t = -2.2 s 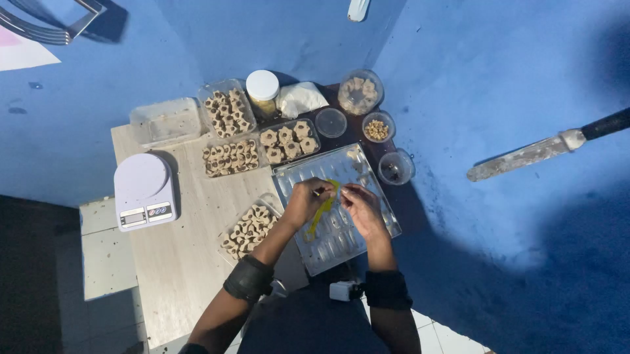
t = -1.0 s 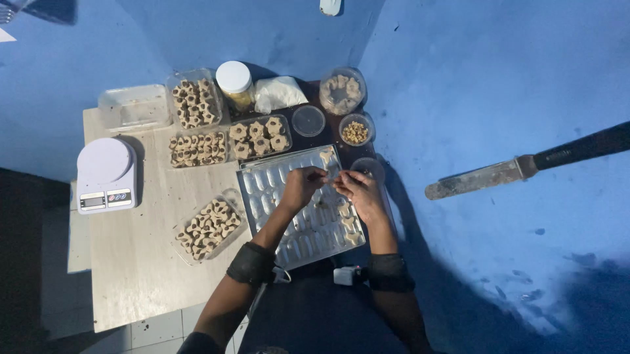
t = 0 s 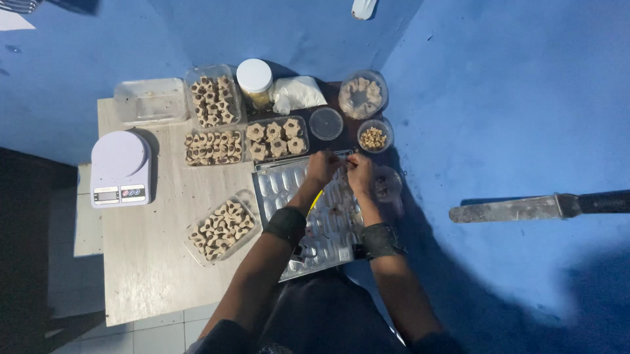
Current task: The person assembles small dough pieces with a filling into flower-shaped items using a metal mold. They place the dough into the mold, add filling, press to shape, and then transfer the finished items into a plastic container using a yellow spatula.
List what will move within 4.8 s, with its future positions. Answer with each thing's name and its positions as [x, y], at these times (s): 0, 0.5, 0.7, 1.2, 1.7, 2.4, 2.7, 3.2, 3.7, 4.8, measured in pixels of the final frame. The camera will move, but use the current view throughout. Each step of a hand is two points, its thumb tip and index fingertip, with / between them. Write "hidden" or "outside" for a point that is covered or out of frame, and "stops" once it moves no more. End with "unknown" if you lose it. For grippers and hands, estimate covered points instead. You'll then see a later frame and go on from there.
left hand: [342, 162]/[335, 161] [339, 163]/[337, 160] [338, 163]/[337, 160] [337, 163]/[337, 159] [349, 165]/[349, 162] [349, 171]/[348, 167] [346, 173]/[347, 173] [353, 165]/[353, 158] [361, 172]/[360, 168] [384, 184]/[383, 176]
right hand: [349, 161]/[348, 158] [348, 161]/[348, 157] [348, 161]/[348, 158] [353, 159]/[354, 154] [361, 161]/[362, 158] [373, 161]/[374, 158] [382, 160]/[383, 157] [377, 177]/[380, 169] [379, 176]/[376, 171] [385, 174]/[385, 179]

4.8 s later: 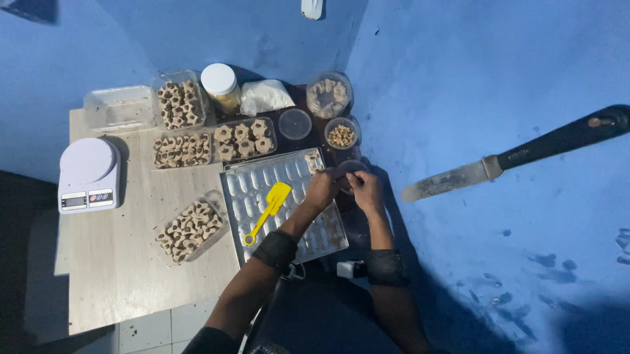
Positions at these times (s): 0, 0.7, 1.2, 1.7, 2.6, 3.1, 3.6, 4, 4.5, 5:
left hand: [345, 183]/[344, 175] [345, 179]/[344, 170] [333, 179]/[333, 172] [332, 184]/[329, 178] [324, 181]/[321, 175] [329, 183]/[322, 184] [322, 181]/[320, 183] [309, 178]/[312, 173] [296, 184]/[292, 182] [296, 186]/[294, 188]
right hand: [347, 174]/[349, 179] [350, 172]/[350, 178] [346, 175]/[345, 172] [343, 181]/[345, 179] [340, 181]/[339, 176] [340, 180]/[340, 181] [339, 180]/[339, 183] [337, 181]/[337, 176] [319, 184]/[322, 183] [316, 190]/[316, 191]

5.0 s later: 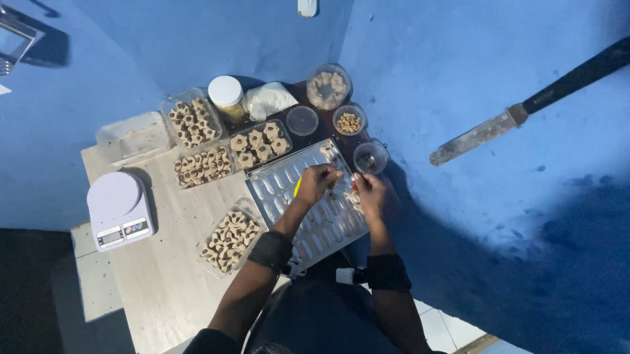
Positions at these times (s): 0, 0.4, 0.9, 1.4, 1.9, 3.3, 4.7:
left hand: [340, 174]/[337, 178] [340, 182]/[343, 177] [328, 180]/[328, 182] [321, 183]/[322, 179] [331, 178]/[332, 175] [331, 168]/[333, 165] [346, 185]/[349, 171]
right hand: [356, 176]/[355, 178] [355, 185]/[353, 182] [339, 185]/[342, 182] [329, 184]/[333, 181] [342, 175]/[344, 174] [342, 169]/[343, 165] [359, 193]/[359, 186]

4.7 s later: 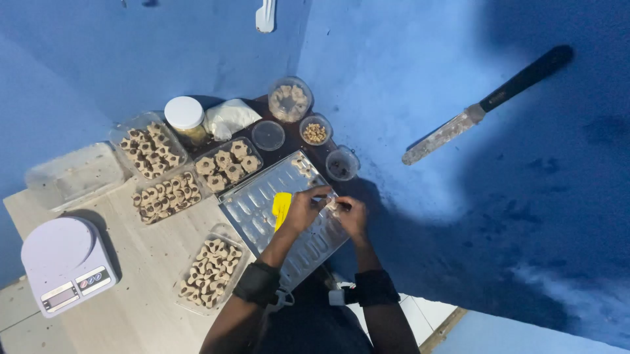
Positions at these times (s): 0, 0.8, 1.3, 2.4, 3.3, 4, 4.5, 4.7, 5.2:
left hand: [329, 201]/[329, 187] [329, 197]/[327, 188] [331, 180]/[329, 176] [340, 157]/[337, 157] [345, 162]/[342, 161] [333, 188]/[331, 177] [326, 198]/[326, 189] [321, 203]/[321, 193] [317, 205]/[317, 198]
right hand: [338, 205]/[336, 199] [334, 203]/[334, 200] [343, 180]/[342, 178] [335, 161]/[336, 164] [338, 164]/[336, 161] [330, 178]/[331, 171] [327, 192]/[327, 182] [323, 198]/[323, 188] [324, 201]/[316, 204]

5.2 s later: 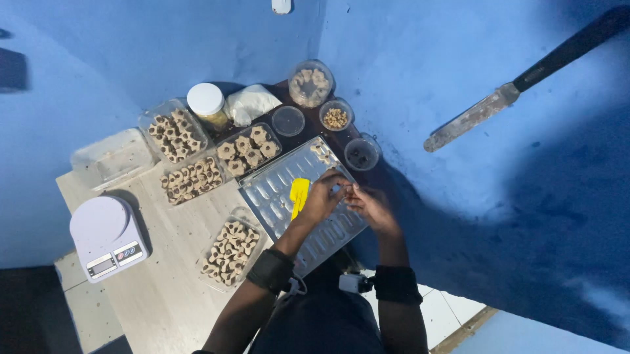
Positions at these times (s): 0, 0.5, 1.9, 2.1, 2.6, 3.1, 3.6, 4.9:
small dark piece of filling: hidden hidden hidden hidden hidden hidden [363, 157] [327, 186]
left hand: [348, 190]/[349, 183] [339, 196]/[342, 186] [340, 186]/[341, 177] [343, 183]/[345, 173] [343, 171]/[343, 162] [342, 167]/[344, 157] [348, 167]/[350, 155] [325, 188]/[325, 180]
right hand: [356, 187]/[347, 190] [348, 188]/[340, 190] [367, 165]/[368, 167] [369, 157]/[368, 155] [361, 153]/[361, 154] [362, 148]/[361, 150] [362, 156]/[364, 156] [336, 182]/[328, 184]

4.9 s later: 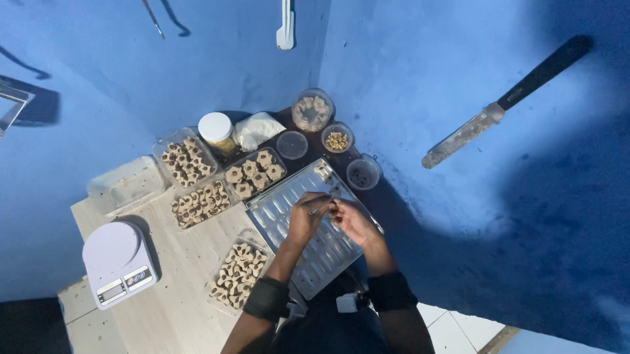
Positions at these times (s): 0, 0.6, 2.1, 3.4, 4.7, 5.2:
small dark piece of filling: [332, 205] [340, 211] [377, 185] [384, 186] [366, 208] [364, 217]
left hand: [331, 206]/[330, 199] [340, 209]/[342, 201] [383, 182]/[384, 173] [393, 188]/[396, 177] [357, 212]/[361, 200] [348, 223]/[352, 213]
right hand: [339, 202]/[332, 203] [345, 208]/[339, 204] [382, 179]/[378, 181] [385, 183]/[380, 187] [373, 206]/[367, 213] [361, 221]/[364, 217]

